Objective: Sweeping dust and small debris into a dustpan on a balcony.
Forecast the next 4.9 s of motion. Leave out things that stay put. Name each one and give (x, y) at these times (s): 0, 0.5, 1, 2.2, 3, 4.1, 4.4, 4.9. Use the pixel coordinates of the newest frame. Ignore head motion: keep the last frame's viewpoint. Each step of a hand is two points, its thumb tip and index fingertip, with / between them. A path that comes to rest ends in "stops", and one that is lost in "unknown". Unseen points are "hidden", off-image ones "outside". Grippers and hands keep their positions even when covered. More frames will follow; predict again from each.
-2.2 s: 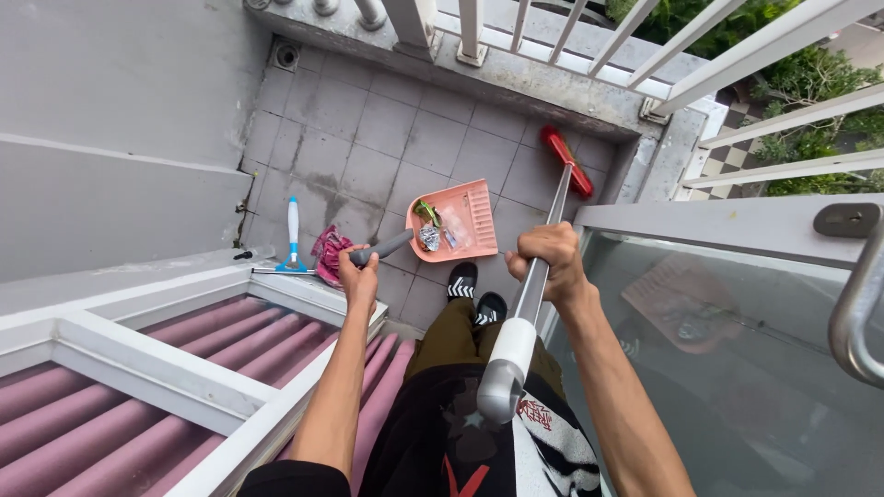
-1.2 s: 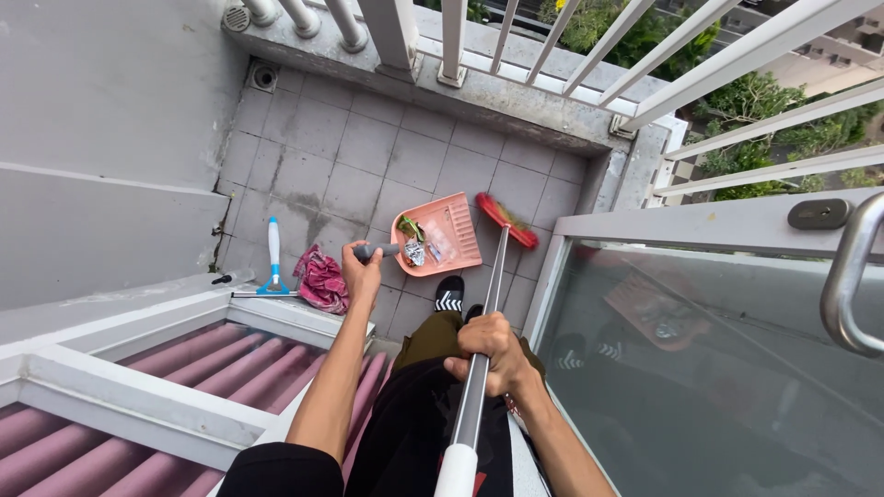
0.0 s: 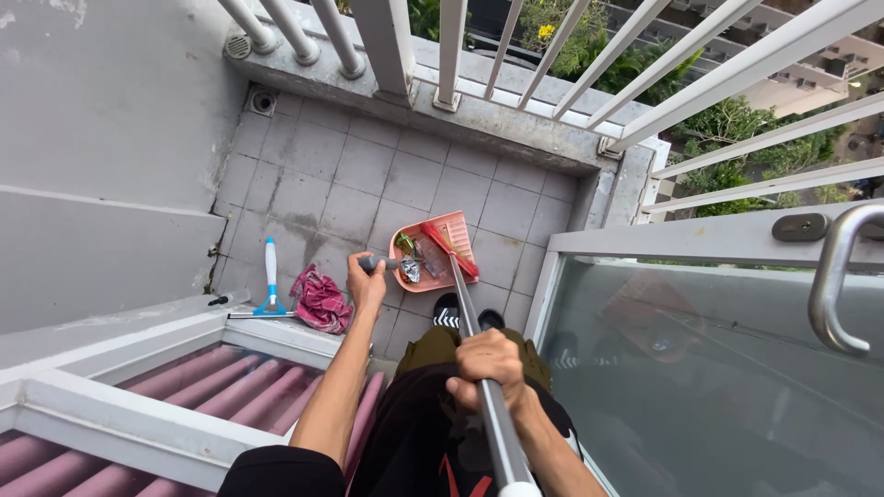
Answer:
pink long-handled dustpan: (430, 253) (432, 242) (432, 214) (457, 174) (456, 148) (450, 133) stops
red broom with metal handle: (467, 313) (528, 259) (579, 197) (563, 154) (560, 100) (586, 78) (568, 83) (535, 72)
left hand: (382, 262)/(368, 255) (376, 256)/(362, 248) (372, 230)/(359, 222) (405, 171)/(394, 160) (405, 140)/(396, 127) (412, 125)/(402, 114) stops
right hand: (452, 381)/(483, 385) (549, 287)/(568, 325) (626, 211)/(627, 257) (546, 157)/(561, 187) (576, 101)/(570, 118) (622, 28)/(610, 74) (584, 50)/(578, 89) (524, 61)/(540, 100)

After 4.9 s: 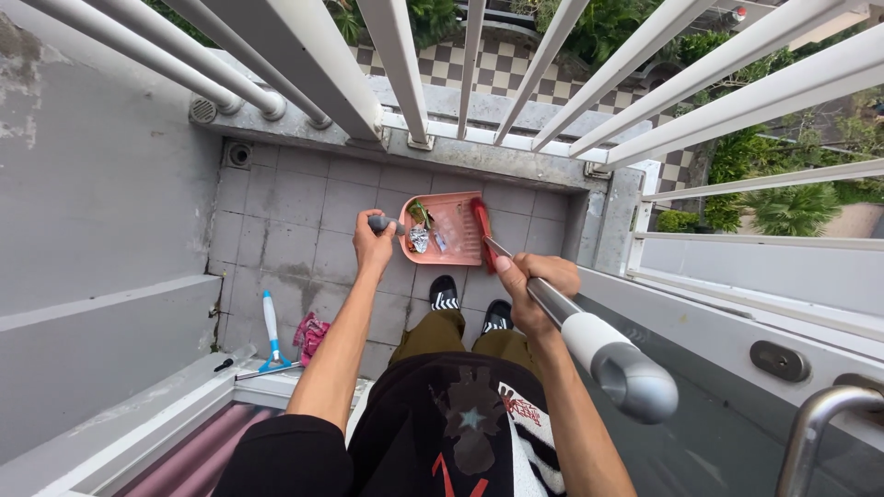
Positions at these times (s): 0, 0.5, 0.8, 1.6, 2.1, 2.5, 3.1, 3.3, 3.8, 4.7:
pink long-handled dustpan: (439, 229) (434, 228) (433, 229) (435, 219) (433, 212) (435, 212) (442, 210) (444, 209) (440, 211) (438, 215)
red broom with metal handle: (514, 264) (499, 265) (540, 260) (624, 239) (627, 223) (624, 219) (617, 194) (585, 194) (500, 244) (458, 260)
left hand: (393, 224)/(380, 213) (388, 223)/(377, 211) (382, 222)/(371, 208) (381, 210)/(368, 197) (378, 209)/(365, 196) (379, 207)/(367, 194) (387, 201)/(376, 187) (387, 202)/(376, 188) (384, 207)/(374, 194) (384, 212)/(372, 201)
right hand: (501, 255)/(522, 292) (484, 273)/(504, 295) (588, 252)/(584, 286) (704, 198)/(684, 237) (716, 167)/(686, 210) (703, 163)/(681, 205) (603, 158)/(596, 203) (556, 166)/(549, 200) (457, 225)/(486, 257) (407, 264)/(443, 292)

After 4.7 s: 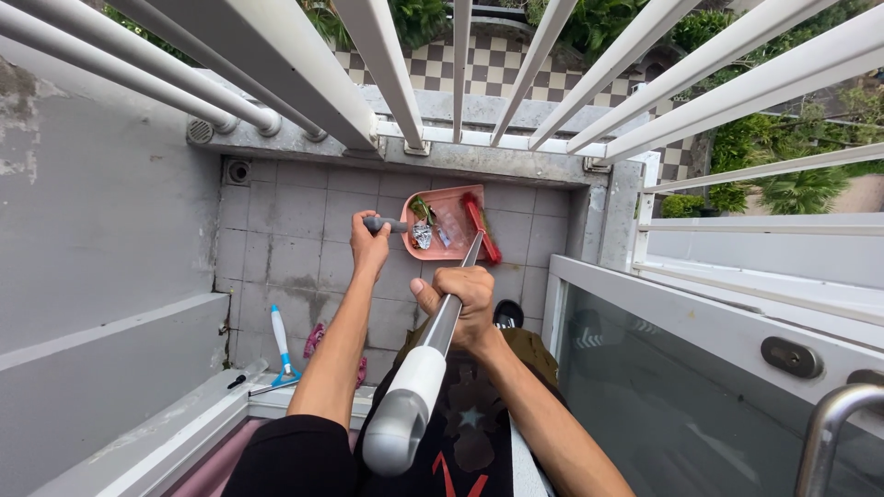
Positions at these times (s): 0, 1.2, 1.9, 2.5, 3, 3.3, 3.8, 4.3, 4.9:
pink long-handled dustpan: (441, 224) (448, 215) (458, 211) (447, 211) (447, 215) (449, 216) (444, 217) (431, 231) (415, 240)
red broom with metal handle: (463, 273) (598, 231) (607, 220) (572, 235) (519, 244) (493, 256) (471, 273) (539, 264) (547, 249)
left hand: (387, 224)/(374, 213) (389, 217)/(373, 204) (400, 211)/(386, 197) (388, 218)/(372, 207) (389, 224)/(372, 213) (390, 225)/(374, 216) (388, 226)/(372, 215) (367, 243)/(352, 234) (360, 249)/(343, 241)
right hand: (412, 281)/(449, 307) (646, 211)/(655, 258) (627, 193)/(623, 235) (548, 213)/(562, 251) (468, 258)/(500, 288) (436, 291)/(470, 310) (420, 324)/(460, 344) (582, 259)/(578, 295) (546, 230)/(552, 264)

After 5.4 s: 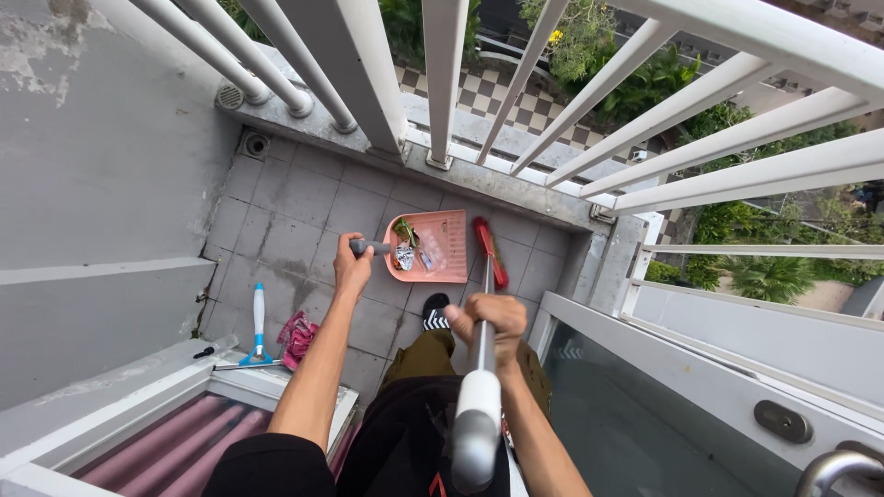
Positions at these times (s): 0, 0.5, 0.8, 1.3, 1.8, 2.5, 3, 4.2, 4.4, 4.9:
red broom with metal handle: (489, 293) (467, 301) (488, 297) (555, 265) (580, 265) (592, 288) (603, 297) (598, 292) stops
left hand: (371, 249)/(360, 234) (376, 250)/(362, 237) (376, 246)/(353, 224) (378, 242)/(369, 236) (390, 234)/(378, 229) (394, 231)/(385, 232) (386, 251)/(385, 234) (390, 253)/(389, 237) stops
right hand: (444, 306)/(478, 332) (422, 335)/(459, 347) (477, 310)/(501, 336) (557, 266)/(555, 274) (602, 255)/(600, 287) (633, 289)/(629, 326) (657, 304)/(653, 339) (659, 290)/(658, 323) stops

